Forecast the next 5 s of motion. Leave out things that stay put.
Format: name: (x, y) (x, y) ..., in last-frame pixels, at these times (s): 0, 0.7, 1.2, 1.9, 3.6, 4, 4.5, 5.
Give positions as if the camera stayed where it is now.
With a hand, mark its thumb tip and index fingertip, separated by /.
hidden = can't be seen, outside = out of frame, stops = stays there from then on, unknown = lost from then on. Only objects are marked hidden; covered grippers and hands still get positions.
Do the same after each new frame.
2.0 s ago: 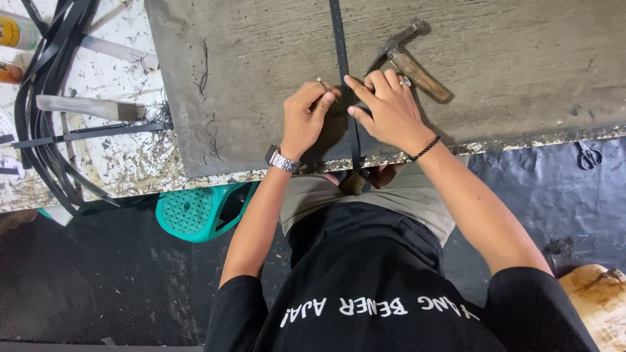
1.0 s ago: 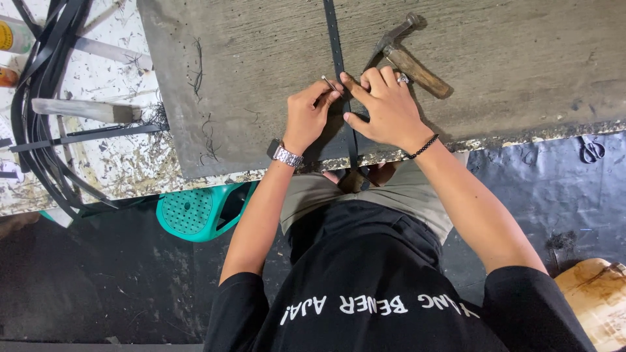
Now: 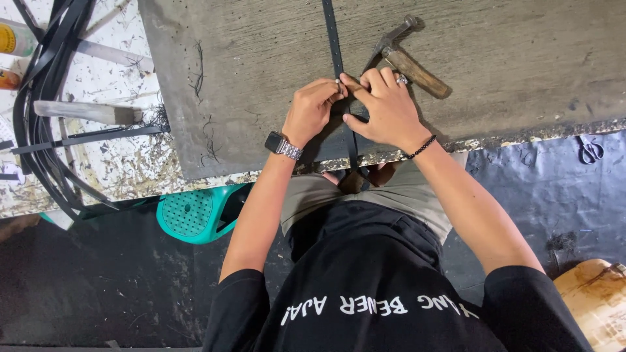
hammer with wooden handle: (401, 60) (402, 62) (419, 57) (407, 63) (414, 62) (384, 104) (413, 96) (410, 60)
right hand: (347, 120)/(353, 90) (402, 76)/(414, 60) (419, 66)/(422, 68) (362, 107)/(363, 92) (403, 86)/(401, 83) (382, 127)/(397, 116) (397, 118)/(417, 118) (358, 107)/(362, 88)

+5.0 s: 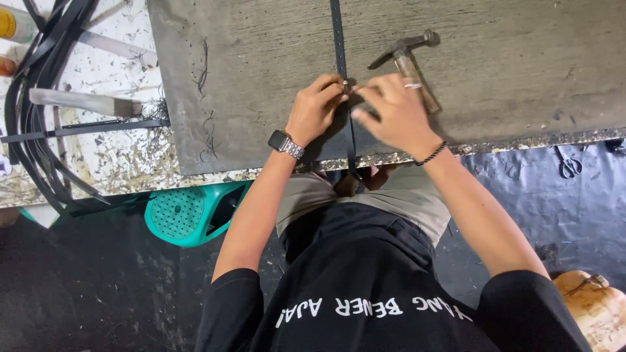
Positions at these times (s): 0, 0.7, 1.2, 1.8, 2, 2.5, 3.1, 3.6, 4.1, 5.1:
hammer with wooden handle: (408, 67) (408, 67) (408, 67) (408, 67) (408, 67) (408, 67) (408, 67) (408, 67) (408, 67) (386, 103)
thin metal hole punch: (346, 87) (324, 77) (330, 82) (334, 84) (334, 83) (333, 82) (334, 83) (336, 83) (338, 85) (347, 89)
left hand: (345, 94)/(343, 97) (327, 77)/(331, 78) (332, 84)/(334, 83) (335, 84)/(338, 88) (333, 84)/(337, 89) (333, 82)/(336, 89) (334, 85)/(335, 92) (336, 84)/(336, 92) (333, 87)/(335, 95) (336, 93)/(343, 93)
right hand: (359, 108)/(363, 89) (345, 106)/(342, 80) (342, 114)/(343, 80) (342, 114)/(347, 84) (340, 115)/(350, 87) (342, 115)/(339, 73) (343, 115)/(340, 74) (343, 115)/(340, 74) (343, 117)/(343, 76) (381, 117)/(393, 112)

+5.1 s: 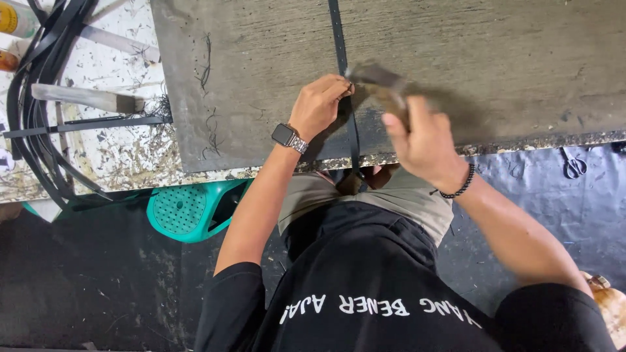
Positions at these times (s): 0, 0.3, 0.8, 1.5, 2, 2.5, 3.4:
hammer with wooden handle: (390, 102) (484, 109) (425, 47) (425, 53) stops
thin metal hole punch: (350, 86) (350, 85) (351, 84) (279, 34) (293, 54) stops
black leather strap with holes: (348, 102) (348, 102) (348, 102) (348, 102) (340, 94) (352, 92) (402, 131)
left hand: (339, 90)/(347, 90) (341, 88)/(347, 91) (345, 90)/(346, 87) (285, 33)/(288, 45) (328, 85)/(322, 100) (349, 97)/(358, 97) (316, 79)/(320, 82)
right hand: (385, 116)/(397, 110) (382, 120)/(397, 121) (419, 63)/(439, 55) (348, 118)/(349, 101) (348, 125)/(354, 117) (357, 134)/(368, 122) (452, 164)/(452, 148)

